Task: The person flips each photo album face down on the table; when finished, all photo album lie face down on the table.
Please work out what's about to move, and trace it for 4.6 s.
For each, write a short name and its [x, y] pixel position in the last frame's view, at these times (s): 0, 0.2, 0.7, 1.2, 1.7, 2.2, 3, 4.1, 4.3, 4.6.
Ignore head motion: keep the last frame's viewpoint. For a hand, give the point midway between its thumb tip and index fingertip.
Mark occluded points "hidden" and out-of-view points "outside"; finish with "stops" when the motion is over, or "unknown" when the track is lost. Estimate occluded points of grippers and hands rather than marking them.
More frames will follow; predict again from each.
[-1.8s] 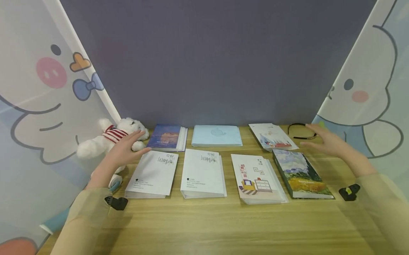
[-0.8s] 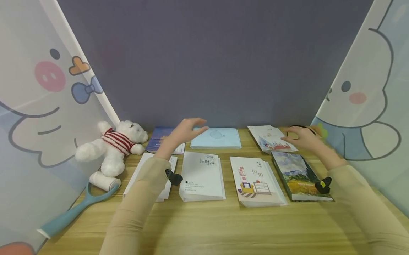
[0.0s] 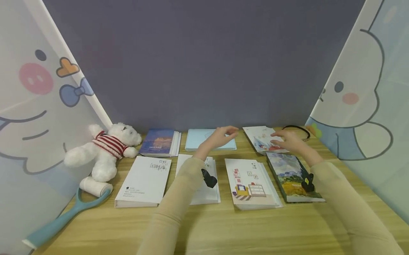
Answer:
white album with blue and red cityscape: [264, 139] [264, 139] [262, 138] [260, 139] [258, 139] [255, 137] [255, 132] stops
left hand: [239, 133] [244, 137] [250, 143] [252, 150] [251, 149] [250, 144] [251, 143] [249, 134] stops
right hand: [274, 139] [271, 141] [267, 148] [263, 148] [261, 149] [258, 150] [258, 140] [254, 129] [255, 129] [258, 127]

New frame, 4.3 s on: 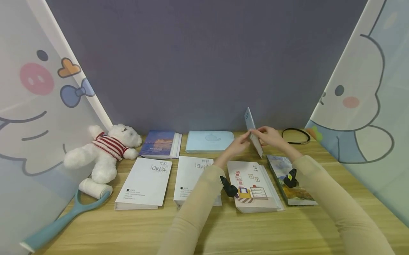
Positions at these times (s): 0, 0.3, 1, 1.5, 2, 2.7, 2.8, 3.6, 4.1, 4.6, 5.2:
white album with blue and red cityscape: [253, 132] [254, 131] [255, 132] [256, 134] [259, 137] [260, 139] stops
left hand: [252, 136] [252, 135] [256, 140] [254, 146] [254, 151] [253, 155] [254, 155] [253, 150] [252, 147] [235, 134] [204, 136]
right hand: [256, 131] [259, 129] [267, 125] [265, 132] [275, 137] [279, 142] [279, 143] [271, 149] [273, 146] [258, 130] [226, 135]

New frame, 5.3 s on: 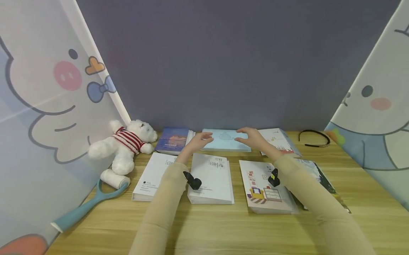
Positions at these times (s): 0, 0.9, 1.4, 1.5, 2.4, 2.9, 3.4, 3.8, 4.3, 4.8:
light blue photo album: [226, 140] [226, 140] [225, 141] [225, 141] [226, 140] [228, 139] [227, 136] [224, 135] [221, 133] [221, 128]
left hand: [213, 136] [202, 145] [201, 145] [201, 145] [203, 138] [207, 131] [210, 135] [214, 139] stops
right hand: [237, 136] [228, 149] [225, 151] [224, 152] [221, 151] [219, 147] [223, 139] [220, 123] [216, 121] [220, 114]

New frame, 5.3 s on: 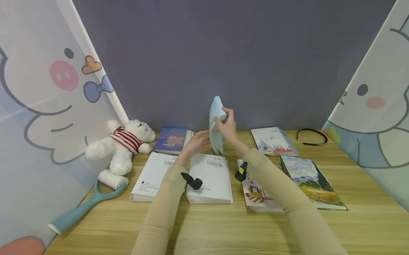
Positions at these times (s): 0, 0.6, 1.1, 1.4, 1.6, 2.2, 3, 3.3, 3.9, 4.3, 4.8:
light blue photo album: [217, 125] [217, 124] [223, 132] [223, 136] [224, 138] [223, 142] stops
left hand: [209, 134] [206, 136] [213, 144] [211, 146] [208, 146] [205, 147] [201, 149] [203, 148] [199, 143] [186, 134] [163, 134]
right hand: [219, 112] [223, 112] [241, 120] [244, 126] [245, 131] [247, 142] [243, 150] [242, 149] [241, 142] [226, 132] [192, 137]

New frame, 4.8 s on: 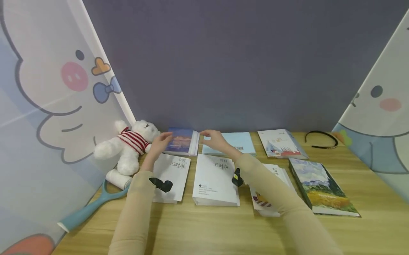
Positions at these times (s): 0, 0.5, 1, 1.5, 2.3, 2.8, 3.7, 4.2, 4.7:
dark blue-purple photo album: [181, 142] [181, 142] [183, 141] [182, 141] [178, 133] [177, 132] [174, 130] [178, 132] [182, 132]
left hand: [169, 135] [160, 142] [162, 147] [161, 146] [160, 133] [161, 129] [161, 128] [165, 133] [170, 138]
right hand: [198, 138] [185, 145] [187, 151] [186, 153] [179, 150] [171, 141] [168, 136] [176, 131] [182, 131]

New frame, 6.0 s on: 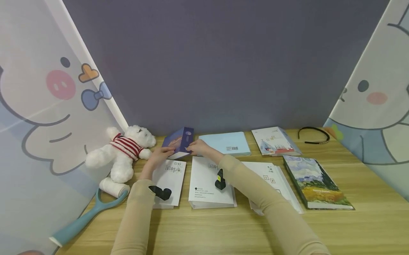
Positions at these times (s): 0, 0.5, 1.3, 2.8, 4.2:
left hand: [171, 151] [171, 151] [175, 150] [254, 162] [272, 173]
right hand: [186, 149] [182, 153] [184, 152] [276, 155] [309, 195]

